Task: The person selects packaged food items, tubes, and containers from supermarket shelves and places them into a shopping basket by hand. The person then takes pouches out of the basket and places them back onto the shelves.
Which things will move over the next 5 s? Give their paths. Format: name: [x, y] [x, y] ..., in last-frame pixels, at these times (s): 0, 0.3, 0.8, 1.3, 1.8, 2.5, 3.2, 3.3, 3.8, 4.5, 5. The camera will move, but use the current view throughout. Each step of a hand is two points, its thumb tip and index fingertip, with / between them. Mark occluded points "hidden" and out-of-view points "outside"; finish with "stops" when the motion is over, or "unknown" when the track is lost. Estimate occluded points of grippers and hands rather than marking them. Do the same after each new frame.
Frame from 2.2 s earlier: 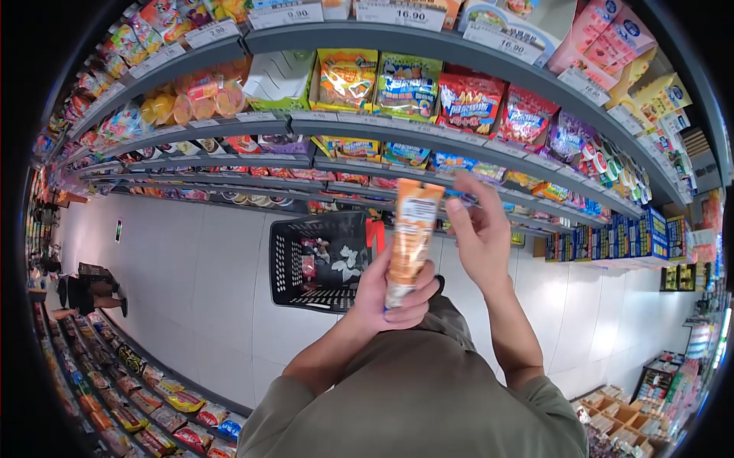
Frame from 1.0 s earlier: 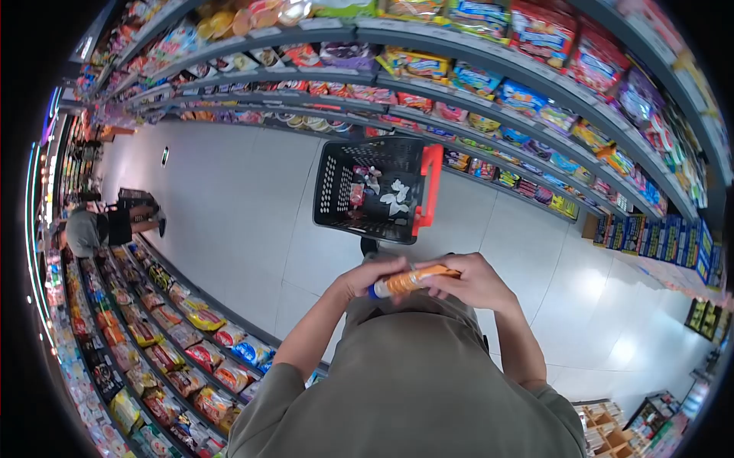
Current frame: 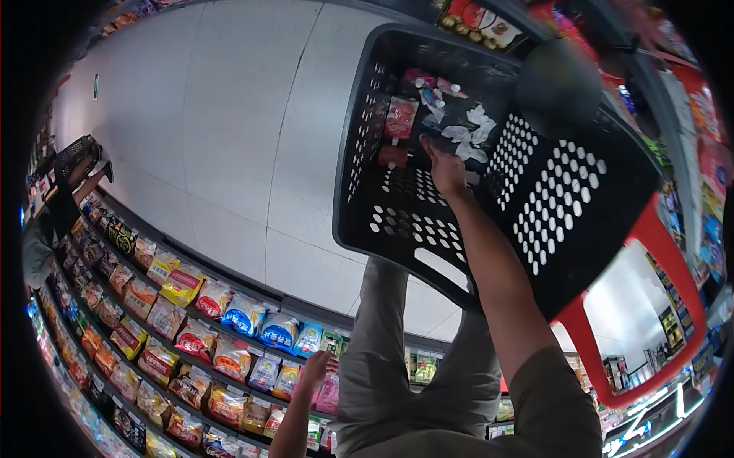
black shopping basket with red handle: [482, 172] [482, 172] [482, 172] [482, 172] [507, 180] [510, 198] [559, 239] [570, 243] [594, 249] [611, 251] [611, 251]
left hand: [328, 352]/[334, 358] [322, 337]/[329, 342] [316, 340]/[320, 343] [529, 423]/[519, 415] [614, 405]/[599, 381] [660, 386]/[633, 376] [672, 389]/[646, 381] [675, 388]/[650, 377] [680, 372]/[658, 354] [672, 372]/[657, 365] [653, 368]/[649, 360]
right hand: [432, 153]/[429, 139] [419, 147]/[420, 134] [492, 278]/[490, 267] [526, 450]/[529, 437] [585, 410]/[586, 401] [610, 409]/[611, 398] [653, 392]/[654, 383] [656, 388]/[658, 378] [644, 387]/[642, 381] unknown

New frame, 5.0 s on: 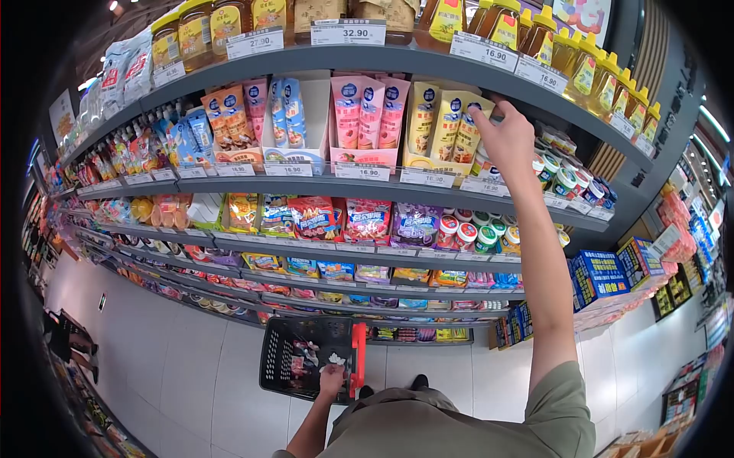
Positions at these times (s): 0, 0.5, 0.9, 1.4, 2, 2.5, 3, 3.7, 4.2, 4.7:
yellow squeeze tube with blue cap: [469, 131] [479, 130] [482, 221] [416, 346] [415, 326] [418, 347] [433, 383] [324, 398] [306, 377] [307, 382]
left hand: [341, 366]/[341, 367] [337, 362]/[339, 363] [357, 325]/[374, 323] [386, 366]/[415, 357] [399, 360]/[405, 338] [404, 373]/[409, 349] [426, 405]/[428, 389] [295, 418]/[297, 421] outside [267, 455]/outside
right hand: [476, 109]/[493, 100] [488, 119]/[496, 113] [515, 192]/[516, 181] [425, 297]/[427, 297] [447, 283]/[408, 280] [431, 318]/[420, 316] [454, 367]/[447, 366] [324, 396]/[326, 390] [304, 377]/[305, 375] [305, 380]/[303, 375]

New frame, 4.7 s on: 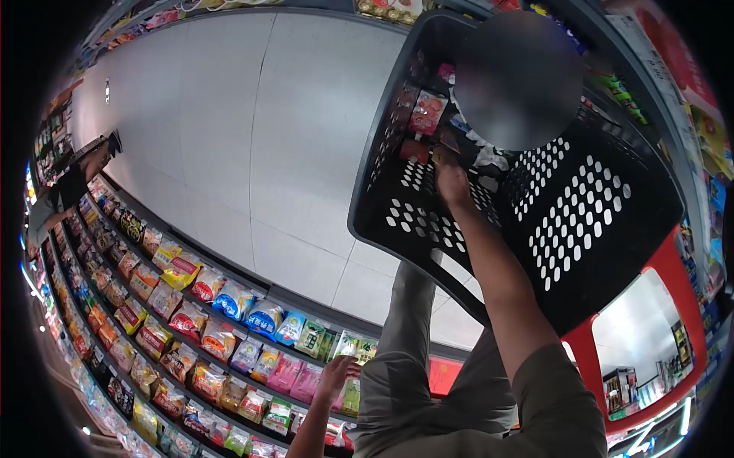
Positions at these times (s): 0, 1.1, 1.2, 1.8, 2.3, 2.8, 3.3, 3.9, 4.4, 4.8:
black shopping basket with red handle: [505, 177] [505, 177] [505, 177] [546, 228] [548, 236] [582, 260] [613, 286] [627, 315] [616, 284] [616, 284]
left hand: [348, 358]/[356, 361] [469, 443]/[471, 429] [504, 453]/[505, 439] [631, 432]/[617, 421] [637, 434]/[619, 416] [642, 431]/[644, 412] [649, 426]/[637, 414] [652, 427]/[641, 415] [628, 422]/[618, 401] [626, 441]/[623, 418]
right hand: [443, 165]/[441, 152] outside/[542, 455] outside [594, 437]/[596, 427] [600, 428]/[602, 420] [642, 420]/[645, 413] [654, 414]/[655, 406] unknown

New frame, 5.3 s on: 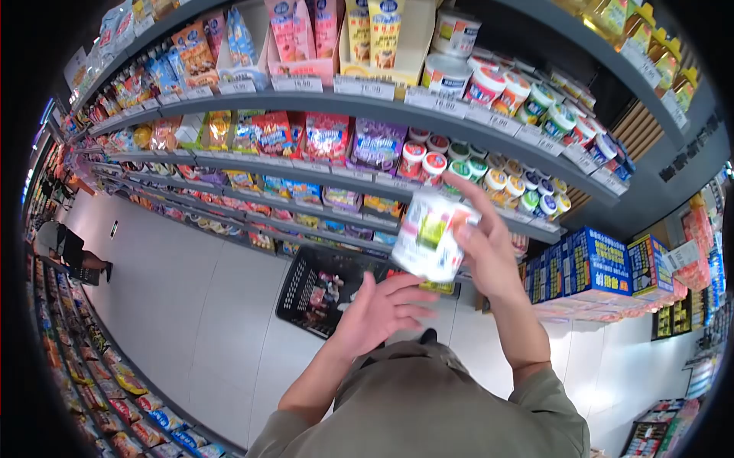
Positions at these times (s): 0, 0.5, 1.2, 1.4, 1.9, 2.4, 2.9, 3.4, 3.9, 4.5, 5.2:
white can with silver lid: [435, 236] [441, 300] [434, 299] [431, 297] [439, 299] [441, 304] [444, 331] [379, 347] [333, 312] [336, 323] [334, 317]
left hand: [365, 271]/[422, 280] [440, 337]/[427, 286] [435, 333]/[419, 278] [423, 319]/[419, 280] [419, 301]/[434, 288] [439, 335]/[428, 292] [439, 341]/[436, 317] [347, 347]/[366, 351] [265, 375]/[271, 381] [278, 416]/[284, 423] [268, 393]/[272, 399]
right hand: [452, 230]/[450, 180] [475, 301]/[441, 247] [465, 298]/[437, 259] [461, 297]/[437, 260] [479, 294]/[436, 251] [477, 303]/[440, 260] [477, 337]/[449, 292] [386, 361]/[388, 330] [324, 315]/[343, 303] [335, 318]/[335, 311] [339, 317]/[340, 318]

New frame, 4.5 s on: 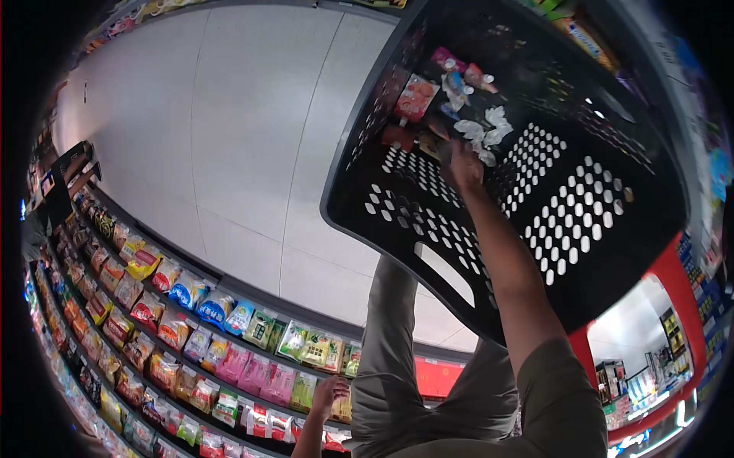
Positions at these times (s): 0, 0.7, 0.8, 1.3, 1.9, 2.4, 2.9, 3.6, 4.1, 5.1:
white can with silver lid: [451, 166] [448, 151] stops
black shopping basket with red handle: [493, 172] [493, 172] [493, 172] [493, 172] [493, 172] [510, 170] [515, 169] [508, 164] [512, 173] [505, 169]
left hand: [335, 377]/[344, 383] [322, 378]/[329, 378] [313, 377]/[318, 376] [335, 405]/[340, 393] outside/[571, 447] [629, 449]/[613, 427] [652, 433]/[637, 418] [654, 436]/[643, 410] unknown
right hand: [453, 160]/[455, 143] [505, 235]/[504, 229] [513, 279]/[510, 270] outside/[471, 457] [570, 400]/[571, 391] [586, 412]/[586, 403] [641, 411]/[643, 401] unknown

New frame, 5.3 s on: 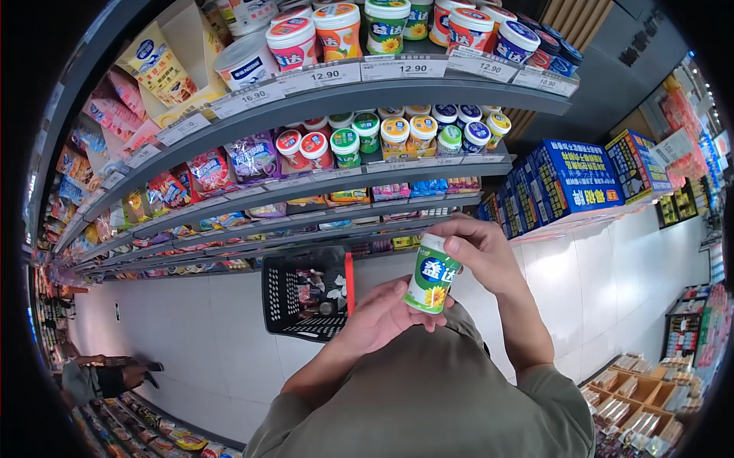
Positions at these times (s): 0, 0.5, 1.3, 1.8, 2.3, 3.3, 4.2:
green gum bottle with white lid: [434, 275] [421, 261] [412, 271] [408, 308] [341, 321] [325, 282] [324, 284]
left hand: [397, 282]/[439, 284] [426, 294]/[418, 257] [415, 305]/[403, 262] [415, 327]/[402, 301] [324, 351]/[323, 337] [279, 368]/[279, 367] [247, 332]/[247, 330]
right hand: [446, 240]/[431, 238] [441, 254]/[421, 227] [423, 266]/[409, 235] [410, 314]/[402, 284] [337, 331]/[342, 309] [319, 286]/[324, 274] [285, 318]/[291, 311]

